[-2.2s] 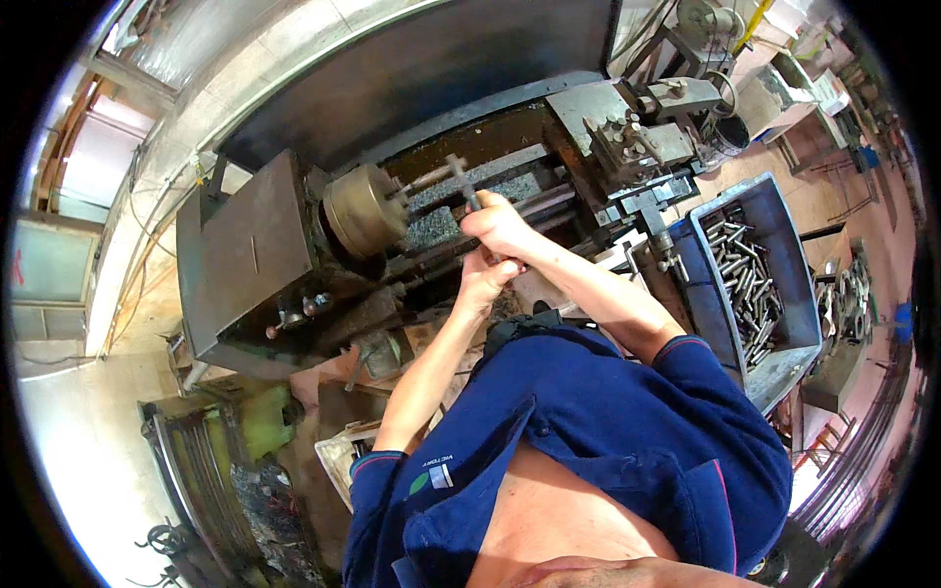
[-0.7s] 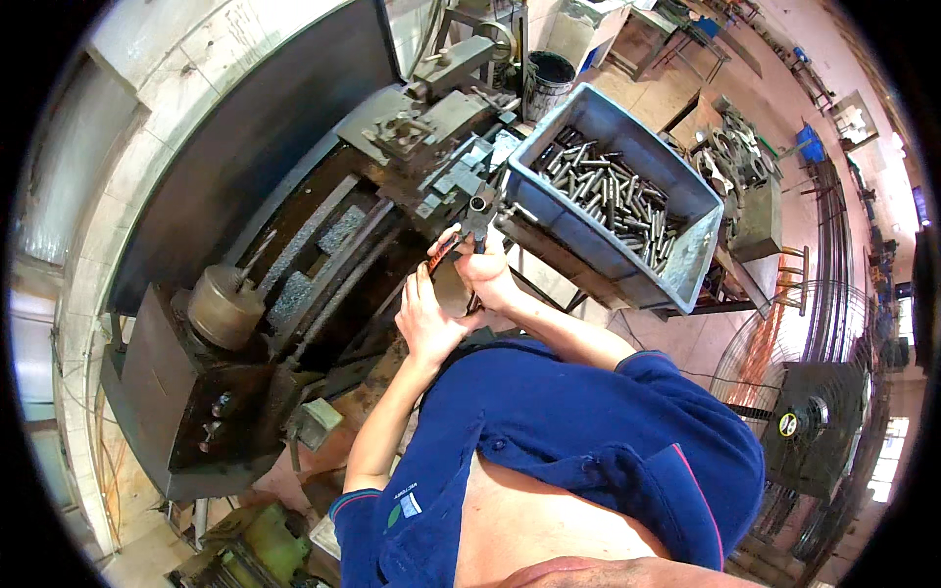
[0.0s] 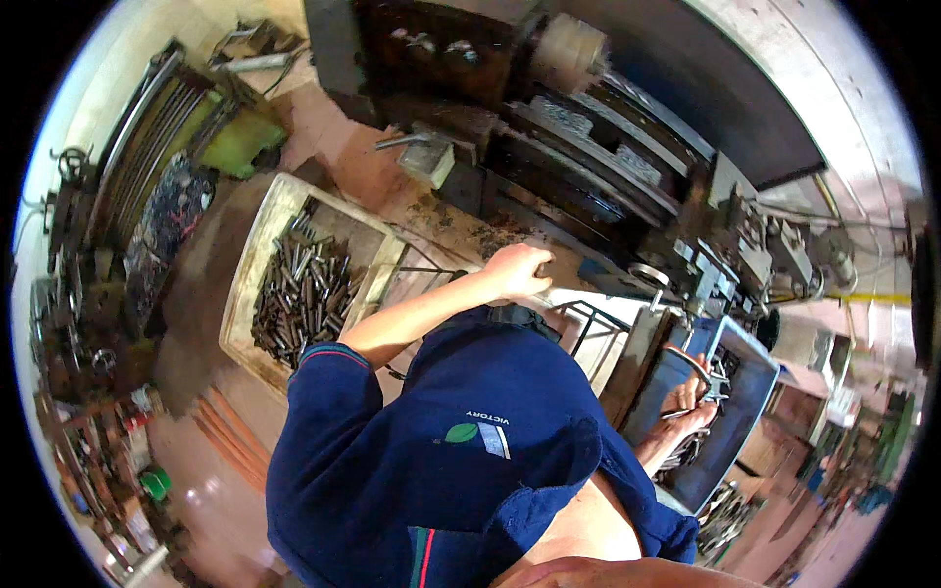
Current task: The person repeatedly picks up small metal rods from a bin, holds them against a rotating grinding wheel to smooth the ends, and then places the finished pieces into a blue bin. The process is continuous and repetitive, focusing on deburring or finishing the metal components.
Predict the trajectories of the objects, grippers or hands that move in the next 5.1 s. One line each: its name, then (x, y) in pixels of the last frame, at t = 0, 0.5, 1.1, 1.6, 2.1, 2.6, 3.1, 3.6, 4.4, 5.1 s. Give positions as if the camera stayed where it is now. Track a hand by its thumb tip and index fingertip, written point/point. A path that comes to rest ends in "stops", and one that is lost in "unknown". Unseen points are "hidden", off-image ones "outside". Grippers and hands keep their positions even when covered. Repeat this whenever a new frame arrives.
pliers with orange handle: (700, 388) (619, 300) (596, 286) (531, 246) (572, 255) (570, 256) (637, 210) (660, 178) (625, 136) (621, 135)
short hollow metal rod: hidden hidden hidden (458, 173) (549, 217) (555, 214) (651, 164) (666, 134) (623, 96) (618, 94)
left hand: (546, 283)/(546, 260) (304, 221)/(299, 221) (288, 234)/(281, 235) (442, 184)/(441, 183) (547, 221)/(542, 222) (544, 195)/(542, 196) (593, 264)/(603, 239) (647, 236)/(649, 215) (612, 200)/(611, 194) (608, 199)/(608, 196)
right hand: (712, 401)/(706, 360) (645, 295)/(621, 262) (620, 278)/(596, 256) (533, 283)/(518, 263) (558, 285)/(557, 265) (552, 278)/(558, 268) (619, 206)/(627, 205) (644, 180)/(652, 171) (609, 142)/(615, 142) (604, 145)/(611, 142)

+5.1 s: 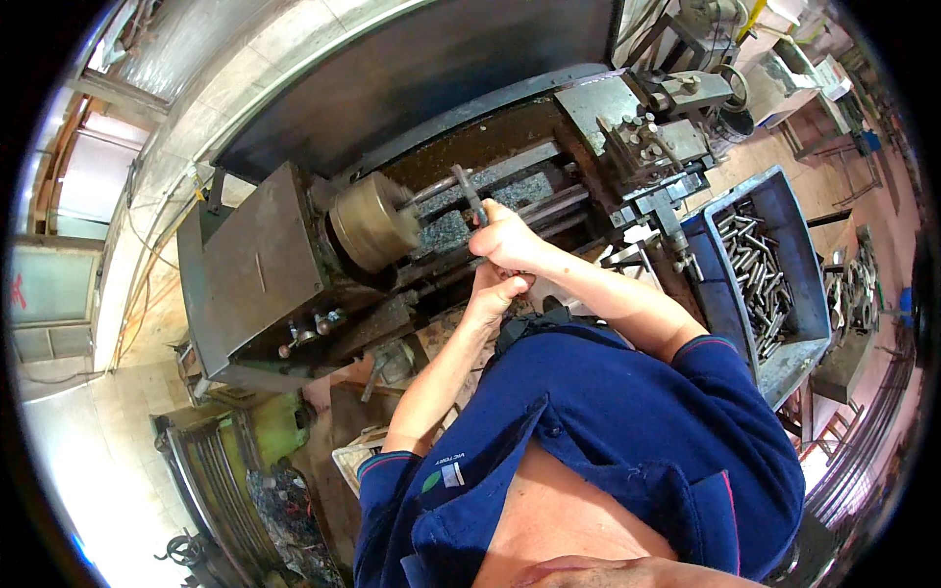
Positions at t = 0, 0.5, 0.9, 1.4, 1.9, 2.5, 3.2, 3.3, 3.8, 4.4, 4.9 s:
pliers with orange handle: (479, 213) (497, 203) (475, 212) (478, 209) (488, 206) (509, 196) (662, 273) (671, 285) (748, 274) (644, 321) (609, 340)
short hollow metal rod: (438, 187) (461, 176) (440, 185) (438, 183) (443, 180) (470, 167) (687, 242) (702, 256) hidden hidden hidden
left hand: (528, 280)/(527, 261) (541, 276)/(538, 257) (524, 275)/(523, 260) (532, 268)/(528, 258) (540, 266)/(534, 255) (555, 266)/(550, 249) (626, 331)/(624, 269) (628, 338)/(630, 284) (551, 365)/(532, 346) (394, 452)/(388, 450) (382, 456)/(380, 454)
right hand: (479, 239)/(480, 224) (492, 231)/(495, 217) (474, 238)/(477, 227) (477, 230)/(479, 224) (485, 228)/(488, 222) (507, 217)/(510, 212) (653, 281)/(647, 261) (660, 295)/(653, 277) (769, 269)/(740, 250) (661, 305)/(622, 299) (615, 319)/(583, 320)

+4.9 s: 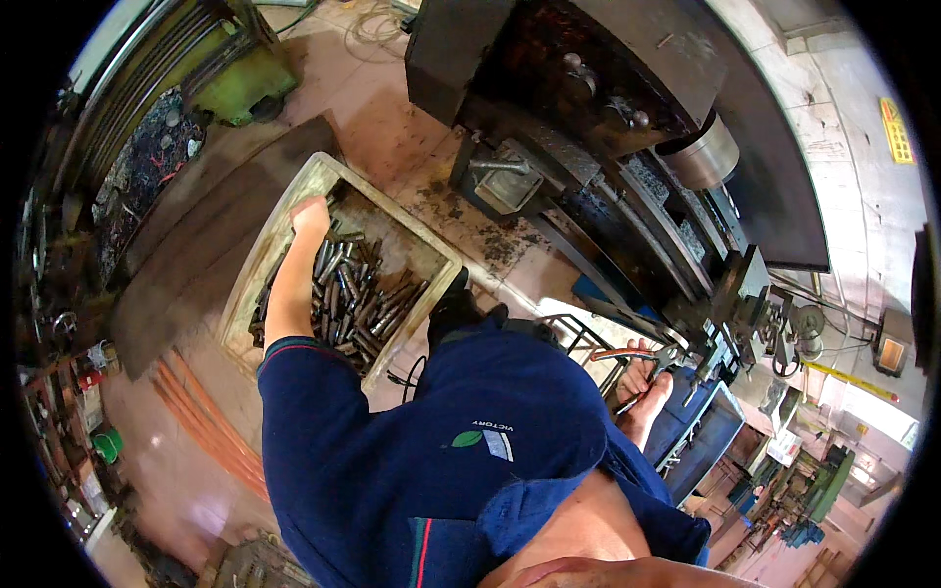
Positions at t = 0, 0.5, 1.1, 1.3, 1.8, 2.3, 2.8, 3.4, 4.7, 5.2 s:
pliers with orange handle: (643, 370) (633, 372) (639, 324) (617, 315) (634, 330) (651, 326) (681, 294) (717, 264) (700, 224) (702, 232)
short hollow metal rod: hidden hidden (520, 219) (629, 269) (643, 296) (662, 287) (702, 260) (733, 231) (711, 190) (715, 199)
left hand: (317, 213)/(316, 209) (330, 218)/(329, 209) (520, 232)/(515, 211) (618, 279)/(622, 263) (641, 307)/(647, 291) (600, 281)/(606, 269) (644, 348)/(652, 319) (691, 312)/(691, 294) (683, 285)/(674, 272) (684, 290)/(673, 272)
right hand: (666, 365)/(643, 341) (660, 365)/(634, 347) (629, 345)/(622, 314) (610, 358)/(596, 332) (617, 358)/(618, 342) (632, 335)/(637, 326) (665, 291)/(671, 288) (709, 269)/(710, 256) (690, 235)/(691, 229) (688, 241)/(692, 234)

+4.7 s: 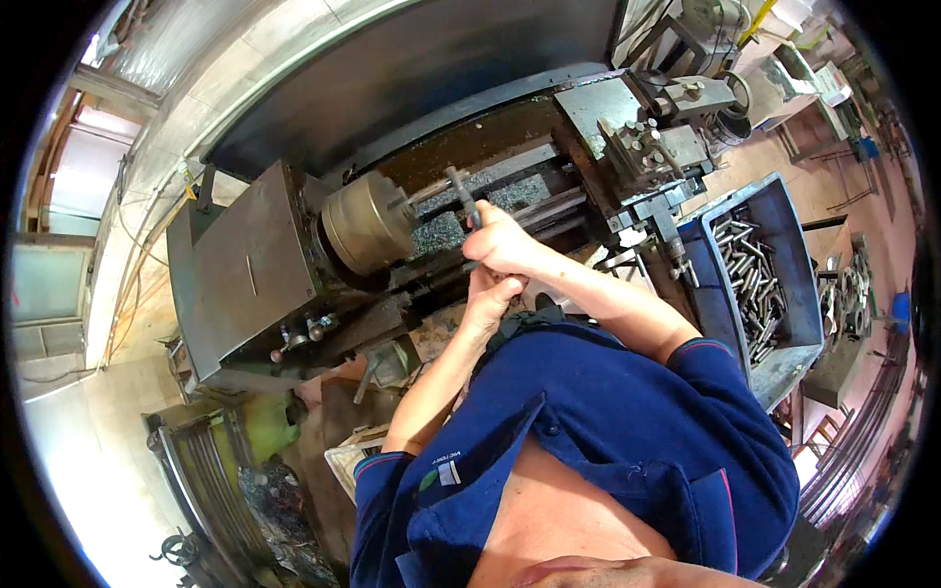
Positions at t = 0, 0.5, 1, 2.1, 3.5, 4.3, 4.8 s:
pliers with orange handle: (473, 215) (487, 210) (475, 214) (471, 212) (756, 292) (607, 353) (590, 374)
left hand: (525, 277)/(521, 261) (532, 278)/(525, 254) (520, 275)/(521, 265) (523, 270)/(516, 256) (535, 351)/(520, 333) (385, 456)/(372, 449) (379, 442)/(377, 439)
right hand: (477, 241)/(477, 225) (486, 240)/(486, 223) (472, 240)/(476, 227) (470, 234)/(471, 226) (769, 294)/(743, 267) (614, 343)/(581, 326) (596, 364)/(575, 352)

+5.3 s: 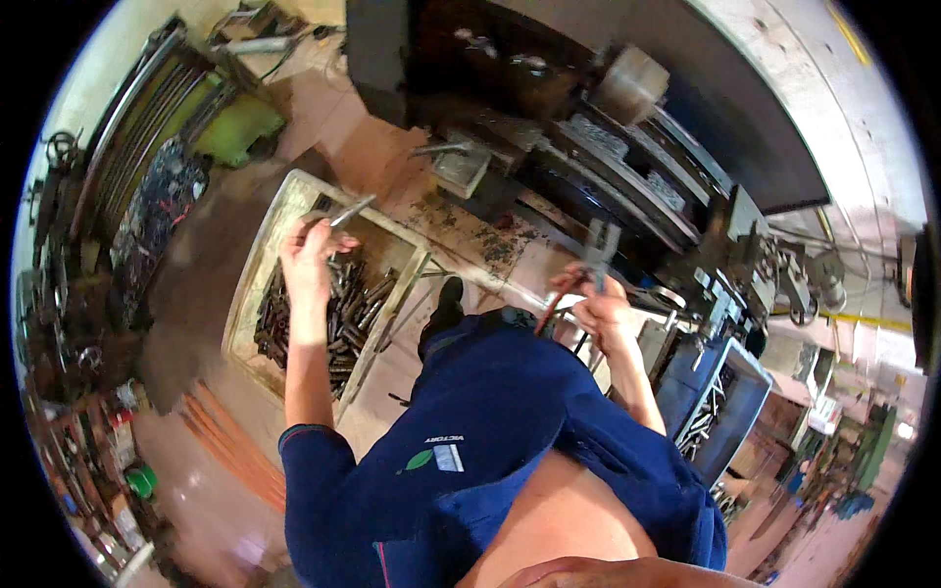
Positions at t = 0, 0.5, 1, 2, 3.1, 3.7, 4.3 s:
pliers with orange handle: (587, 276) (584, 275) (592, 279) (677, 233) (692, 212) (662, 166) (671, 174)
short hollow metal rod: (350, 212) (566, 234) (579, 239) (686, 191) (701, 173) (661, 126) (670, 135)
left hand: (324, 221)/(330, 216) (557, 234)/(556, 229) (574, 233)/(575, 232) (642, 296)/(655, 268) (679, 262)/(674, 249) (651, 230)/(646, 221) (661, 235)/(652, 228)
right hand: (589, 298)/(573, 274) (577, 314)/(575, 297) (573, 309)/(577, 299) (661, 236)/(670, 231) (676, 217)/(681, 210) (648, 174)/(652, 172) (654, 184)/(658, 181)

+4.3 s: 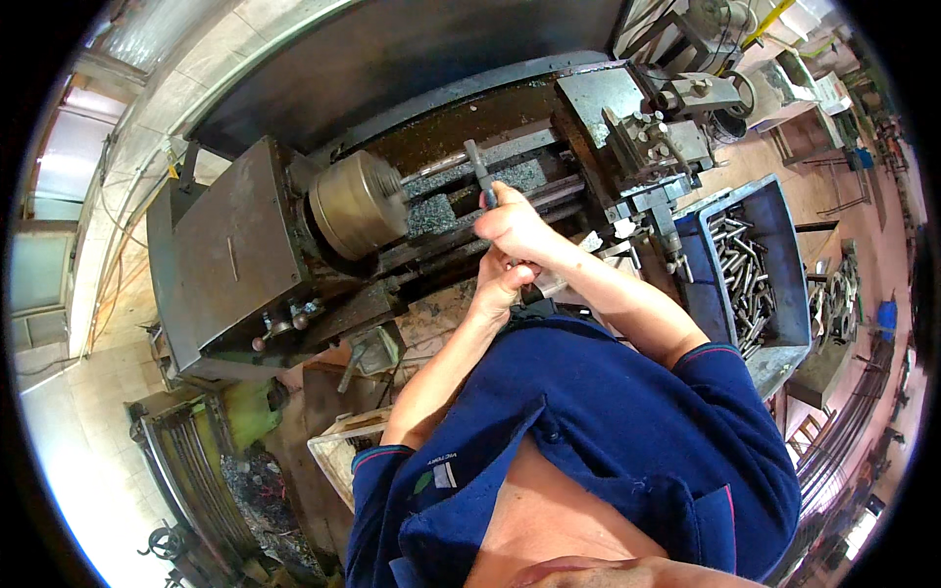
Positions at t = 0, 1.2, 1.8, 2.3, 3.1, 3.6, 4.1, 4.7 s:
pliers with orange handle: (488, 191) (473, 198) (492, 188) (470, 194) (575, 232) (681, 306) (647, 314) (595, 345)
short hollow metal rod: (445, 163) (432, 168) (451, 154) (430, 165) (576, 183) (717, 277) hidden hidden
left hand: (532, 269)/(528, 247) (521, 266)/(518, 250) (532, 261)/(528, 251) (523, 261)/(518, 248) (566, 301)/(548, 250) (576, 330)/(576, 303) (542, 353)/(536, 336) (402, 427)/(393, 415)
right hand: (484, 222)/(487, 208) (469, 225)/(474, 213) (480, 214)/(483, 207) (469, 219)/(469, 207) (564, 257)/(562, 226) (680, 316)/(675, 301) (663, 316)/(633, 301) (605, 329)/(574, 327)

